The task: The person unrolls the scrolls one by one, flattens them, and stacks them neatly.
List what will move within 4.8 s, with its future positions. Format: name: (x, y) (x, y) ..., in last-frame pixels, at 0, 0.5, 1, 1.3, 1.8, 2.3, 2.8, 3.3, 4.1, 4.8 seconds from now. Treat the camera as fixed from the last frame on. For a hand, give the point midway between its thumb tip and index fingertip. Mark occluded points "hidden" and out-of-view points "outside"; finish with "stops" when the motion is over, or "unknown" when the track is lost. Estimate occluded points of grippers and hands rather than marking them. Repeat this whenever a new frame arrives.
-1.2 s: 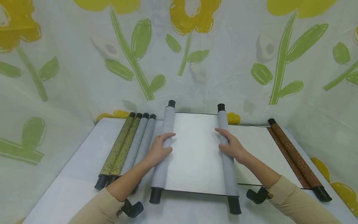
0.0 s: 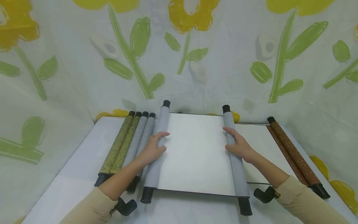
gray scroll with black end caps: (196, 152) (198, 151) (197, 152) (198, 152) (198, 152) (199, 151) (203, 150) (206, 149) (206, 148) (211, 148)
left hand: (165, 142) (164, 142) (160, 143) (161, 143) (156, 141) (156, 140) (156, 140) (160, 141) (157, 138) (162, 139)
right hand: (225, 137) (228, 137) (234, 138) (235, 137) (236, 136) (238, 136) (243, 135) (249, 132) (253, 133) (257, 132)

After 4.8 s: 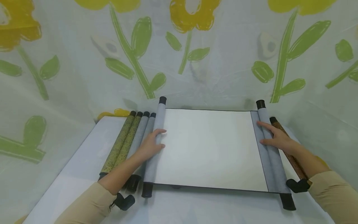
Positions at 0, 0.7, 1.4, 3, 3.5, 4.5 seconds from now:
gray scroll with black end caps: (212, 147) (217, 146) (219, 145) (224, 147) stops
left hand: (163, 138) (168, 138) (165, 137) (172, 133) (171, 137) (159, 134)
right hand: (258, 132) (268, 130) (270, 129) unknown

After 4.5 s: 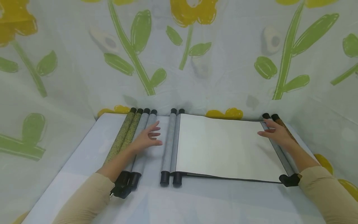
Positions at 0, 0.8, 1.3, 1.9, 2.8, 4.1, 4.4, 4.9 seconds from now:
gray scroll with black end caps: (143, 133) (143, 133) (143, 133) (143, 133) (143, 133) (143, 133) (145, 140) (147, 140)
left hand: (159, 132) (141, 129) (126, 129) (126, 129) (133, 134) (144, 141) (146, 142) (147, 140)
right hand: (262, 126) (239, 125) (219, 126) (197, 122) (174, 124) (148, 133) (147, 136) (144, 137)

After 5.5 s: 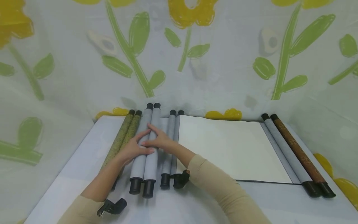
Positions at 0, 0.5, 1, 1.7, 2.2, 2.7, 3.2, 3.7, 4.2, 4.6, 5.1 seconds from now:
gray scroll with black end caps: (148, 142) (155, 143) (166, 143) (175, 145) (179, 146) (181, 146) (187, 147) (191, 148) (194, 147) (195, 148) (196, 149)
left hand: (150, 140) (157, 139) (164, 139) (172, 138) (171, 139) (177, 140) (175, 139) (180, 141) (178, 139) (179, 142) (175, 141)
right hand: (143, 133) (149, 132) (162, 132) (174, 133) (183, 132) (185, 132) (196, 132) (202, 133) (208, 131) (207, 133) (214, 133)

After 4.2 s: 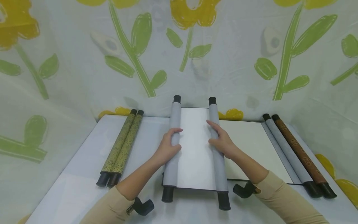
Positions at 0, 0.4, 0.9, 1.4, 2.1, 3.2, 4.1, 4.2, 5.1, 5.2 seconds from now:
gray scroll with black end caps: (195, 146) (196, 147) (197, 149) (197, 149) (199, 149) (201, 150) stops
left hand: (179, 138) (180, 141) (176, 140) (175, 141) (176, 140) (169, 139) (165, 139) (163, 139) stops
right hand: (209, 131) (208, 132) (215, 133) (218, 133) (219, 134) (230, 135) (233, 135) (234, 135) (236, 136) (238, 136)

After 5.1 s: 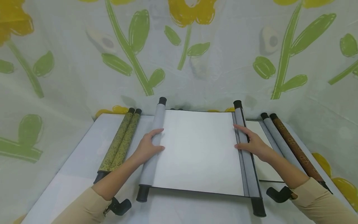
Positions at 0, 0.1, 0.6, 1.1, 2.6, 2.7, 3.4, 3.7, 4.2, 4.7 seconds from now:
gray scroll with black end caps: (200, 150) (200, 150) (202, 150) (204, 149) (207, 149) (207, 149) (207, 149) stops
left hand: (161, 139) (160, 138) (159, 136) (160, 138) (159, 137) (158, 137) (157, 137) stops
right hand: (234, 135) (236, 135) (240, 135) (243, 135) (250, 133) (251, 134) (253, 134) unknown

